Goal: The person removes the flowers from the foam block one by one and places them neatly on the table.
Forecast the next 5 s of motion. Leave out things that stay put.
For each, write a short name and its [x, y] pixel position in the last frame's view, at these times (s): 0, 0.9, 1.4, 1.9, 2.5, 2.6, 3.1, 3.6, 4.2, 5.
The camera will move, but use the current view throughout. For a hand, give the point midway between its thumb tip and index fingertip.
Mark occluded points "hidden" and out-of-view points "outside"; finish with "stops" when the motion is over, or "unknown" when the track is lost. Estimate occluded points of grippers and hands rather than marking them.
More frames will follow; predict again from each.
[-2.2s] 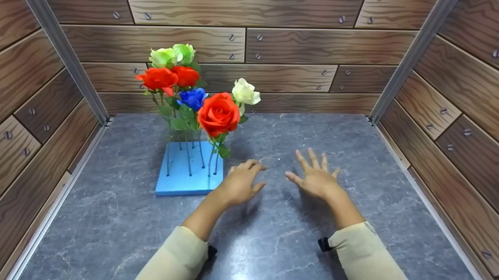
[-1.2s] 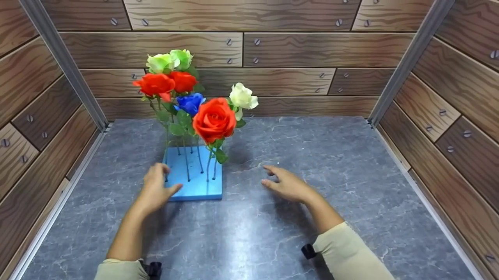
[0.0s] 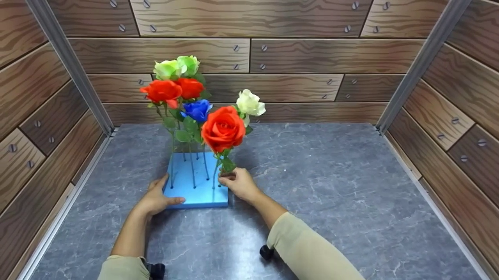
white rose: [249, 103] [245, 101] [258, 94] [261, 92] [255, 100] [254, 103] [253, 113] [252, 127] [246, 141] [245, 141]
right hand: [228, 180] [226, 177] [231, 173] [237, 176] [244, 183] [245, 184] [248, 189] [248, 194] [246, 197] [244, 197]

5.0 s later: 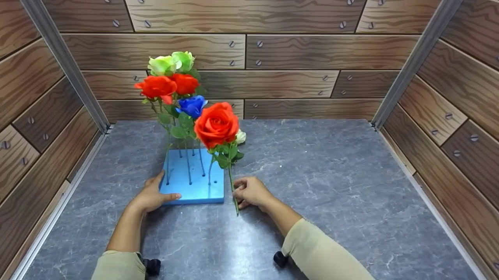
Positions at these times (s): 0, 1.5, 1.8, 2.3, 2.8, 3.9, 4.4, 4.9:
large red rose: [217, 125] [217, 125] [219, 125] [215, 125] [226, 121] [265, 56] [252, 51] [250, 71]
right hand: [240, 192] [219, 185] [218, 185] [217, 184] [217, 183] [225, 173] [235, 174] [243, 181]

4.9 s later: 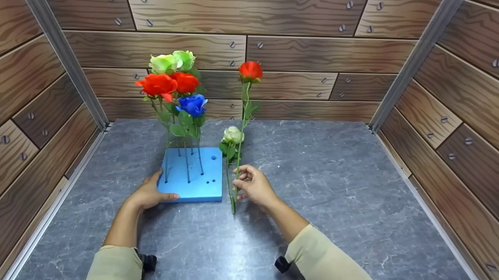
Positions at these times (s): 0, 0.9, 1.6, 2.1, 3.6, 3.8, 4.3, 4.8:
large red rose: [250, 72] [248, 101] [251, 122] [250, 128] stops
right hand: [241, 181] [258, 196] [263, 202] [263, 204] [257, 197] [254, 189] [235, 176] [217, 167]

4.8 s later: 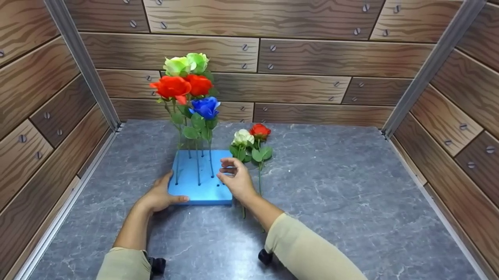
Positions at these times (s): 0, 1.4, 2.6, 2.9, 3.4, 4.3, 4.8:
blue rose: [205, 107] [207, 111] [225, 111] [230, 101] [230, 101] [244, 105] [251, 110]
right hand: [228, 170] [219, 171] [222, 168] [226, 168] [231, 171] [245, 178] [257, 184]

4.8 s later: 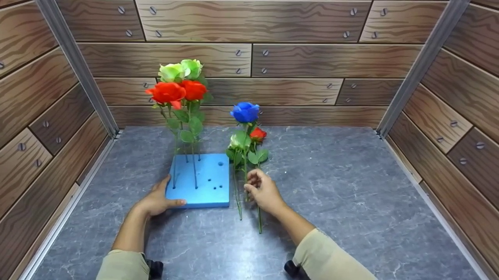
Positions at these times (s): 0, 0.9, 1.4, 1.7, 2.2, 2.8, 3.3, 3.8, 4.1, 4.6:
blue rose: [246, 113] [271, 132] [280, 145] [279, 150] stops
right hand: [253, 186] [280, 198] [289, 202] [289, 204] [287, 204] [287, 205] [284, 196] [265, 187] [252, 186] [226, 176]

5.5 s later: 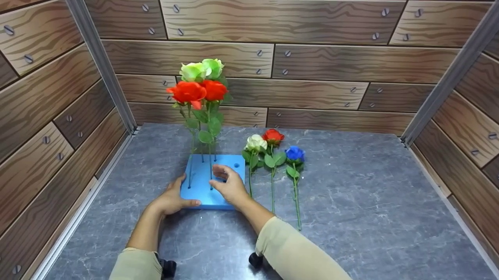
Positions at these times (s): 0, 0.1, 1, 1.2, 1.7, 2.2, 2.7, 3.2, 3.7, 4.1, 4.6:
red rose: [215, 91] [215, 91] [225, 93] [231, 93] [255, 93] [271, 92] [277, 88] [261, 82] [254, 84] [255, 85] [273, 90]
right hand: [220, 176] [218, 177] [218, 180] [219, 179] [224, 175] [229, 173] [233, 171] [240, 175] [246, 180] [253, 184] [268, 188]

